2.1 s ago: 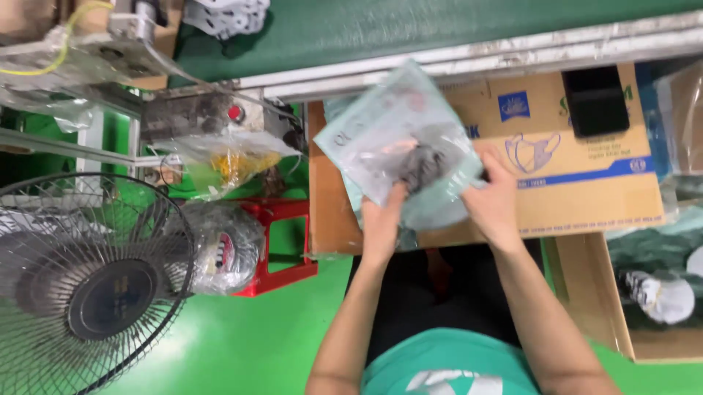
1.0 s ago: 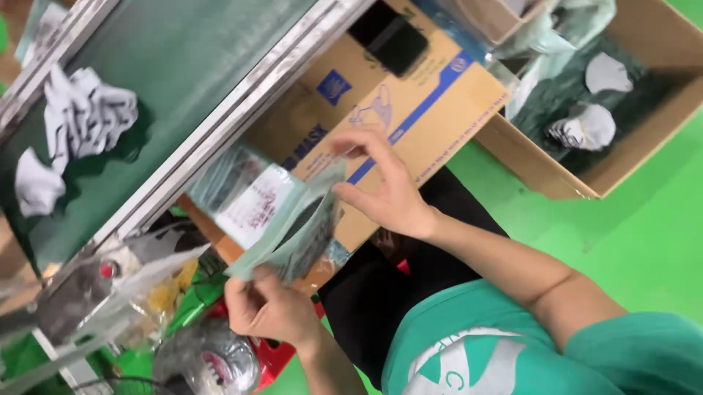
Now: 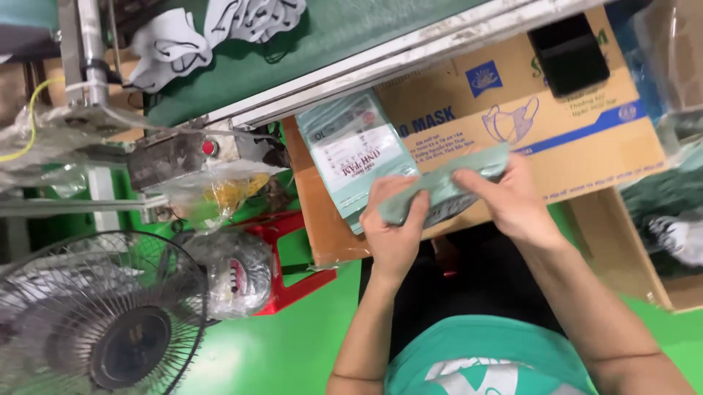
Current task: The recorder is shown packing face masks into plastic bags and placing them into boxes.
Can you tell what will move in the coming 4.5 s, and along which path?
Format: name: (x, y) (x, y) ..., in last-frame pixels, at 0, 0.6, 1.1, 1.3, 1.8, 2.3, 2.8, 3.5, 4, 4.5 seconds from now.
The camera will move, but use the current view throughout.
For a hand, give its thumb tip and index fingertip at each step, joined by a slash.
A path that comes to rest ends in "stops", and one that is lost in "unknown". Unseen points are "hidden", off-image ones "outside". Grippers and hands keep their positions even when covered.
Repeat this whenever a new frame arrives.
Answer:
mint-green plastic mask bag: (445, 189) outside stops
stack of grey face masks: (255, 18) outside (442, 98) (489, 135) (491, 155) (504, 125) (420, 174) (416, 172) (395, 145) (392, 191)
mint-green plastic mask bag: (354, 151) (354, 151) (354, 151) (354, 151) (354, 151) (354, 151) (348, 143) (363, 137) (397, 143) (391, 183)
left hand: (421, 195)/(413, 184) (345, 184)/(323, 153) (395, 137)/(372, 110) (470, 170)/(434, 111) (480, 185)/(451, 132) (369, 191)/(368, 180) (365, 179)/(364, 172) (388, 180)/(373, 164) (451, 226)/(453, 211) (358, 202)/(352, 190)
right hand: (470, 174)/(471, 162) outside (442, 137)/(426, 80) (473, 175)/(503, 99) (471, 189)/(503, 115) (516, 125)/(510, 128) (416, 166)/(412, 159) (422, 165)/(427, 142) (445, 168)/(436, 152) (451, 169)/(467, 139)

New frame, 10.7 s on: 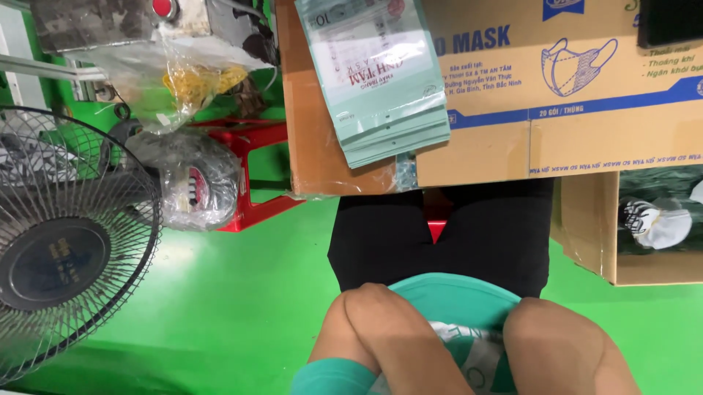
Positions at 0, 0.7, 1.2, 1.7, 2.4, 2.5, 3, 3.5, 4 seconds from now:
stack of grey face masks: hidden hidden hidden hidden outside outside (521, 55) (561, 102) (558, 108)
mint-green plastic mask bag: (371, 64) (371, 64) (371, 64) (377, 61) (361, 79) stops
right hand: (511, 261)/(525, 233) (614, 253)/(679, 141) (558, 150)/(599, 106) (441, 73)/(448, 38) outside outside (558, 101)/outside (542, 132)/(622, 35) (540, 133)/(635, 27)

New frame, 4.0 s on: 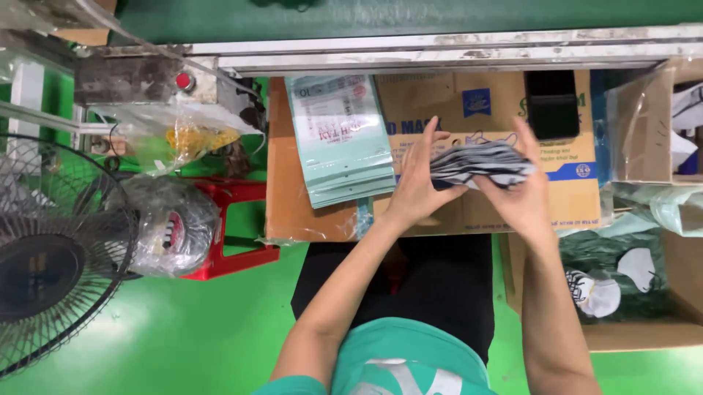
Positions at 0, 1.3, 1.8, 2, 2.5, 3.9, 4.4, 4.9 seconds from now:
stack of grey face masks: (479, 165) (460, 142) (398, 161) (411, 154) (372, 168) (397, 131) (424, 189) (458, 231)
mint-green plastic mask bag: (338, 132) (338, 132) (338, 132) (338, 132) (326, 134) (403, 132) (403, 180) (434, 209)
left hand: (468, 187)/(437, 116) (356, 160)/(358, 152) (339, 169)/(341, 154) (341, 174)/(344, 166) (344, 165)/(347, 154) (431, 221)/(433, 217) (372, 189)/(370, 174) unknown
right hand: (469, 184)/(522, 113) (480, 142)/(476, 134) (429, 146)/(416, 137) (446, 142)/(430, 136) (396, 159)/(398, 140) (432, 184)/(431, 180) (447, 184)/(466, 156) (461, 178)/(461, 175)

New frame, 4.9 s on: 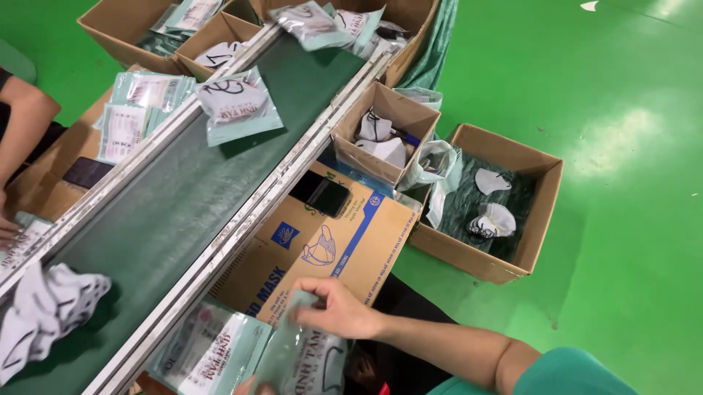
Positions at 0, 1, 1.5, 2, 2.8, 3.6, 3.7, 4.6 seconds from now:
stack of grey face masks: (316, 362) (135, 209) (135, 209) hidden hidden hidden hidden hidden
mint-green plastic mask bag: (302, 353) (189, 189) (189, 189) (189, 189) hidden hidden hidden hidden
stack of grey face masks: (53, 307) (53, 307) (31, 307) (306, 306) (322, 292) (266, 348) (273, 345) (261, 358)
mint-green plastic mask bag: (211, 351) (211, 351) (211, 351) (211, 351) (211, 351) (190, 389) outside outside
right hand: (296, 313)/(296, 309) (221, 303)/(187, 288) (66, 329)/(34, 339) (324, 330)/(280, 279) (332, 333)/(310, 282) (261, 339)/(258, 330) (262, 341)/(255, 324) (289, 343)/(279, 327)

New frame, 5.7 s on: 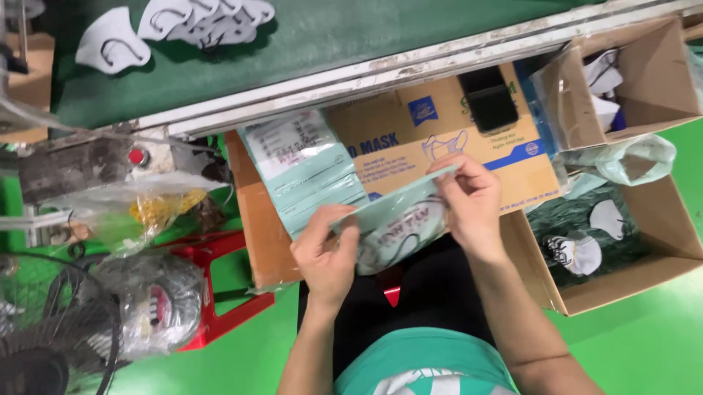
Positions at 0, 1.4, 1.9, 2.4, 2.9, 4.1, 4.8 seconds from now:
stack of grey face masks: (401, 233) outside outside outside outside outside hidden
mint-green plastic mask bag: (398, 223) outside outside outside outside outside hidden
stack of grey face masks: (209, 20) (209, 20) outside (375, 140) (434, 180) (359, 191) (371, 175)
mint-green plastic mask bag: (299, 159) (299, 159) (299, 159) (299, 159) (299, 159) (287, 165) (322, 143)
left hand: (349, 217)/(348, 210) (291, 242)/(272, 217) (294, 219)/(285, 196) (361, 167)/(340, 136) (441, 216)/(395, 150) (319, 183)/(315, 182) (361, 193)/(352, 179)
right hand: (437, 179)/(435, 176) (381, 4)/outside (237, 33)/(200, 14) (406, 163)/(406, 94) (429, 197)/(452, 129) (367, 176)/(365, 168) (389, 173)/(402, 142)

